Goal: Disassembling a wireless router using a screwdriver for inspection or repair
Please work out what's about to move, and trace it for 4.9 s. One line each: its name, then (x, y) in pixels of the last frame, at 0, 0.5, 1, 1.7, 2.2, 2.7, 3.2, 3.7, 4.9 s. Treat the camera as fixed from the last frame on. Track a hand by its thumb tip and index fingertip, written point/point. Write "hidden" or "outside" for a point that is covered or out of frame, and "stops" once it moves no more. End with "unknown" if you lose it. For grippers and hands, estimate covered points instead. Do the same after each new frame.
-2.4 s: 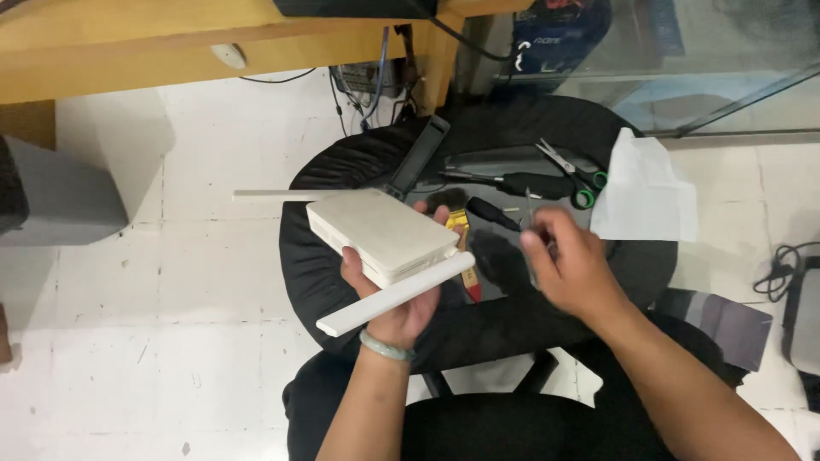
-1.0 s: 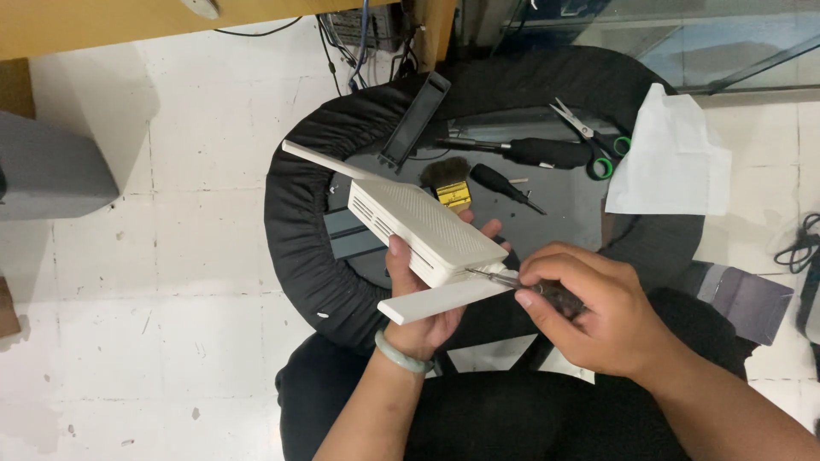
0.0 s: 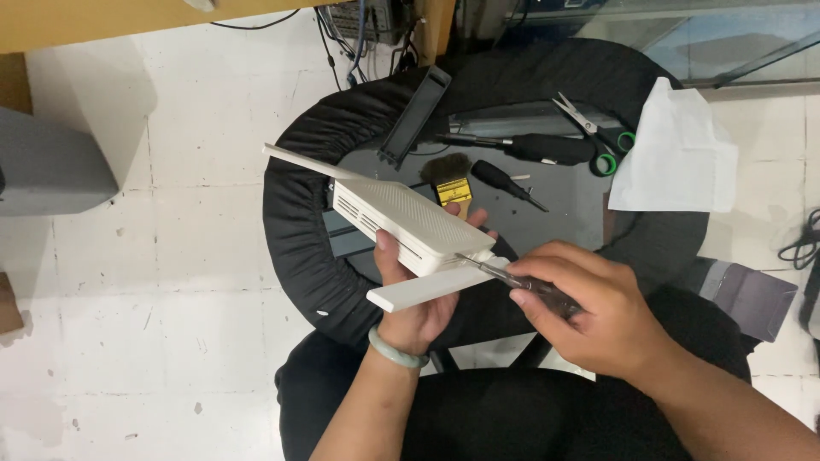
white wireless router with two antennas: (413, 225) (409, 224) (401, 225) (387, 226) (429, 252) (413, 241) (417, 252) (384, 241) (389, 247)
clear-handled screwdriver: (523, 284) (517, 283) (505, 284) (509, 280) (555, 218) (533, 253) (553, 213) (558, 250) (483, 261)
left hand: (379, 235)/(445, 206) (399, 234)/(453, 212) (403, 237)/(440, 205) (402, 239)/(424, 203) (431, 299)/(468, 223) (421, 247)/(437, 225) (429, 276)/(438, 217) (351, 259)/(403, 210) (402, 251)/(423, 223)
right hand: (515, 291)/(510, 271) (518, 293)/(503, 261) (507, 294)/(497, 263) (506, 288)/(488, 258) (561, 238)/(557, 199) (504, 258)/(514, 241) (531, 200)/(531, 200) (555, 264)/(561, 236) (489, 280)/(479, 255)

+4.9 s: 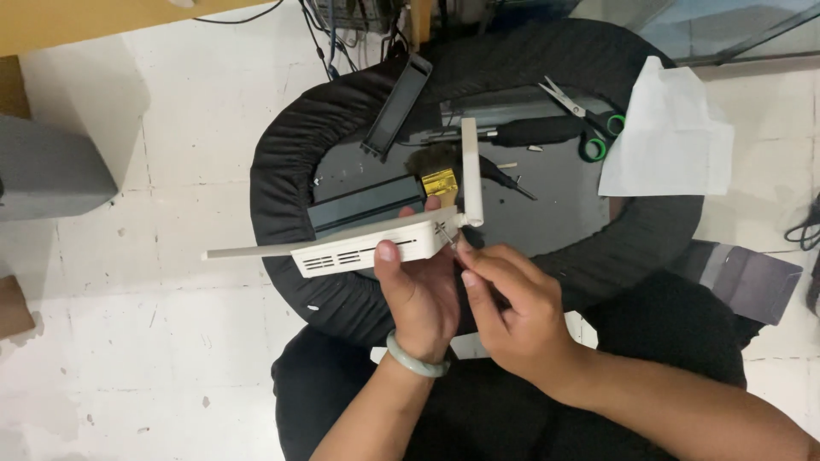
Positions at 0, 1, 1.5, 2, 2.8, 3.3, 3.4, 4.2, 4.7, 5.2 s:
clear-handled screwdriver: (464, 256) (465, 236) (512, 246) (467, 237) (462, 234) (461, 231) (466, 236) (522, 267) (477, 251) (468, 253)
left hand: (386, 247)/(409, 218) (384, 237)/(405, 214) (391, 240)/(420, 216) (383, 246)/(413, 214) (376, 247)/(414, 215) (378, 244)/(410, 210) (382, 243)/(412, 213) (382, 269)/(412, 211) (383, 263)/(422, 209) (373, 241)/(398, 211)
right hand: (470, 275)/(460, 250) (471, 262)/(456, 238) (490, 254)/(465, 230) (472, 275)/(456, 245) (487, 263)/(461, 234) (480, 264)/(458, 233) (478, 266)/(455, 235) (502, 279)/(472, 257) (508, 282)/(476, 255) (488, 259)/(469, 238)

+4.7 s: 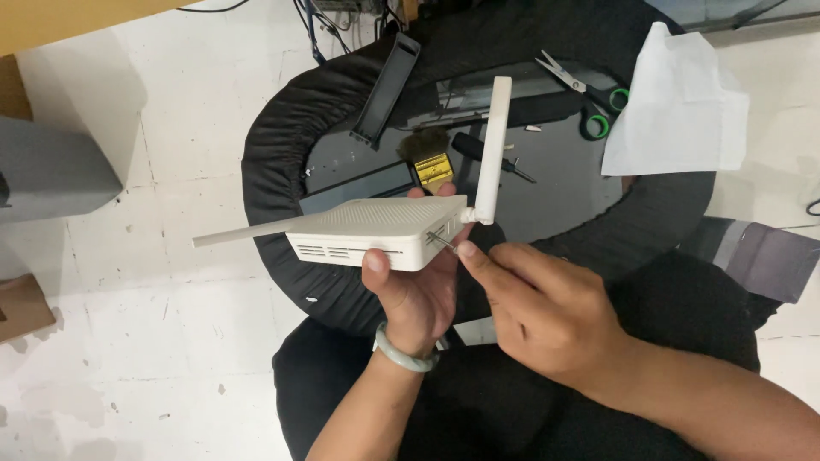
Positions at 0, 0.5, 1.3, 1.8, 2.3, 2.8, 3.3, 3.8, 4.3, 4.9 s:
white wireless router with two antennas: (377, 230) (366, 226) (380, 194) (462, 225) (537, 237) (545, 232) (537, 285) (481, 277) (487, 260) (499, 253)
clear-handled screwdriver: (451, 247) (450, 247) (503, 159) (512, 165) stops
left hand: (371, 257)/(412, 198) (362, 233)/(392, 200) (377, 222)/(364, 197) (477, 299)/(405, 203) (477, 288)/(450, 219) (475, 308)/(465, 240) (474, 310)/(452, 233) (469, 272)/(442, 192) (482, 264)/(448, 171) (504, 309)/(452, 185)
right hand: (501, 272)/(466, 246) (482, 248)/(462, 227) (517, 168)/(516, 139) (532, 277)/(507, 220) (626, 244)/(574, 234) (600, 185)/(533, 134) (570, 191)/(476, 187) (513, 244)/(469, 170) (491, 223)/(478, 173) (516, 201)/(486, 164)

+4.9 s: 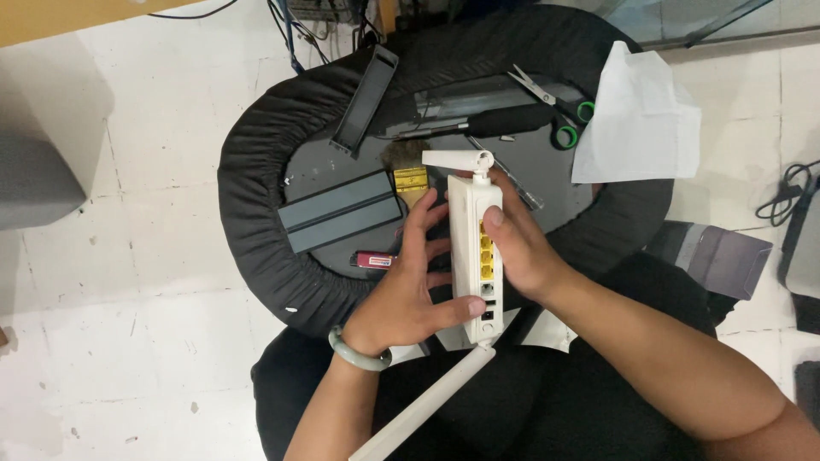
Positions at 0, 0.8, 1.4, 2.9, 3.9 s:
white wireless router with two antennas: (477, 259) (454, 249) (453, 244) (502, 219) (484, 233)
left hand: (482, 313)/(430, 193) (434, 286)/(448, 188) (392, 252)/(455, 227) (447, 259)/(426, 190) (489, 317)/(438, 196)
right hand: (492, 209)/(463, 173) (461, 245)/(472, 156) (474, 230)/(489, 159) (558, 253)/(540, 205) (488, 277)/(496, 162)

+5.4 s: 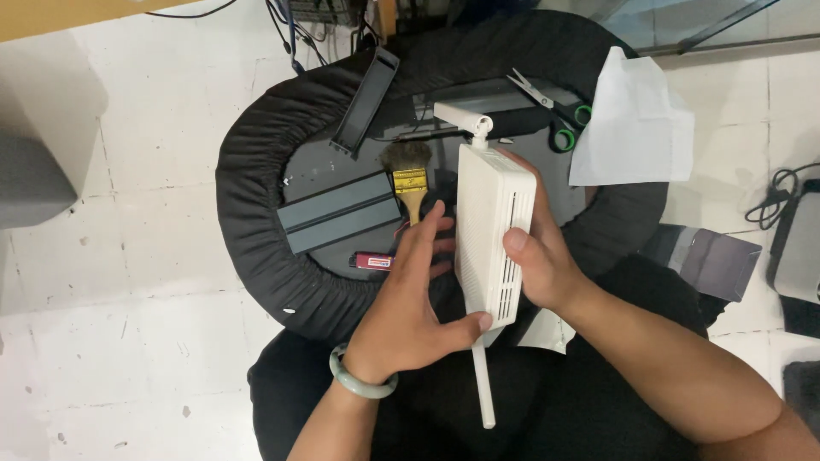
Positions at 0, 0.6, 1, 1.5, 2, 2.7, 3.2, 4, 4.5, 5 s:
white wireless router with two antennas: (495, 238) (498, 236) (523, 227) (526, 235) (526, 240) (469, 247) (391, 272) (416, 225) (419, 213) (419, 223)
clear-handled screwdriver: hidden hidden hidden hidden hidden (516, 182) (516, 182) (537, 154) (603, 152) (608, 216)
left hand: (486, 323)/(437, 207) (492, 313)/(448, 206) (485, 296)/(430, 211) (469, 298)/(450, 229) (458, 301)/(449, 232) (429, 260)/(399, 213) (378, 331)/(375, 190) (331, 207)/(371, 152) (370, 198)/(398, 168) (353, 204)/(394, 175)
right hand: (513, 234)/(498, 155) (510, 242)/(506, 154) (578, 229)/(485, 171) (545, 260)/(485, 191) (516, 281)/(482, 210) (481, 294)/(471, 231) (466, 242)/(452, 203) (540, 177)/(544, 161) (600, 168)/(634, 142) (581, 234)/(609, 195)

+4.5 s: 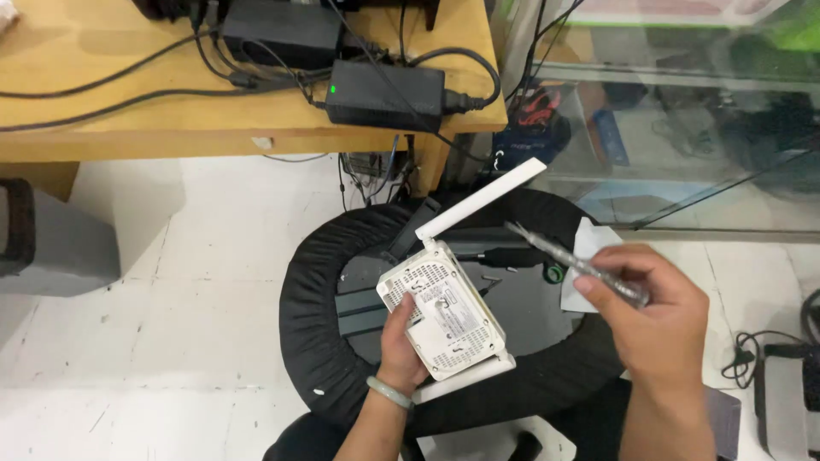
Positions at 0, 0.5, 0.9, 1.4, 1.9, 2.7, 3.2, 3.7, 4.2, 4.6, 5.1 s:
white wireless router with two antennas: (442, 314) (440, 323) (440, 337) (438, 312) (440, 311) (432, 320) (426, 333) (419, 332) (420, 343) (428, 365) (429, 364)
clear-handled screwdriver: (579, 265) (583, 289) (538, 329) (480, 341) (501, 326) (518, 316) (555, 286) (520, 324) (557, 311) (565, 333) (494, 361)
left hand: (407, 296)/(428, 277) (390, 301)/(422, 284) (382, 306)/(423, 285) (387, 309)/(426, 282) (399, 313)/(425, 283) (398, 329)/(407, 300) (378, 336)/(387, 307) (379, 340)/(387, 307) (366, 347)/(381, 312) (356, 354)/(408, 314) (364, 357)/(414, 322)
right hand: (579, 279)/(597, 265) (570, 309)/(585, 286) (525, 345)/(549, 334) (464, 359)/(490, 345) (485, 340)/(515, 329) (495, 336)/(522, 327) (527, 304)/(552, 293) (484, 350)/(517, 343) (529, 338)/(561, 325) (556, 360)/(574, 353) (501, 458)/(522, 417)

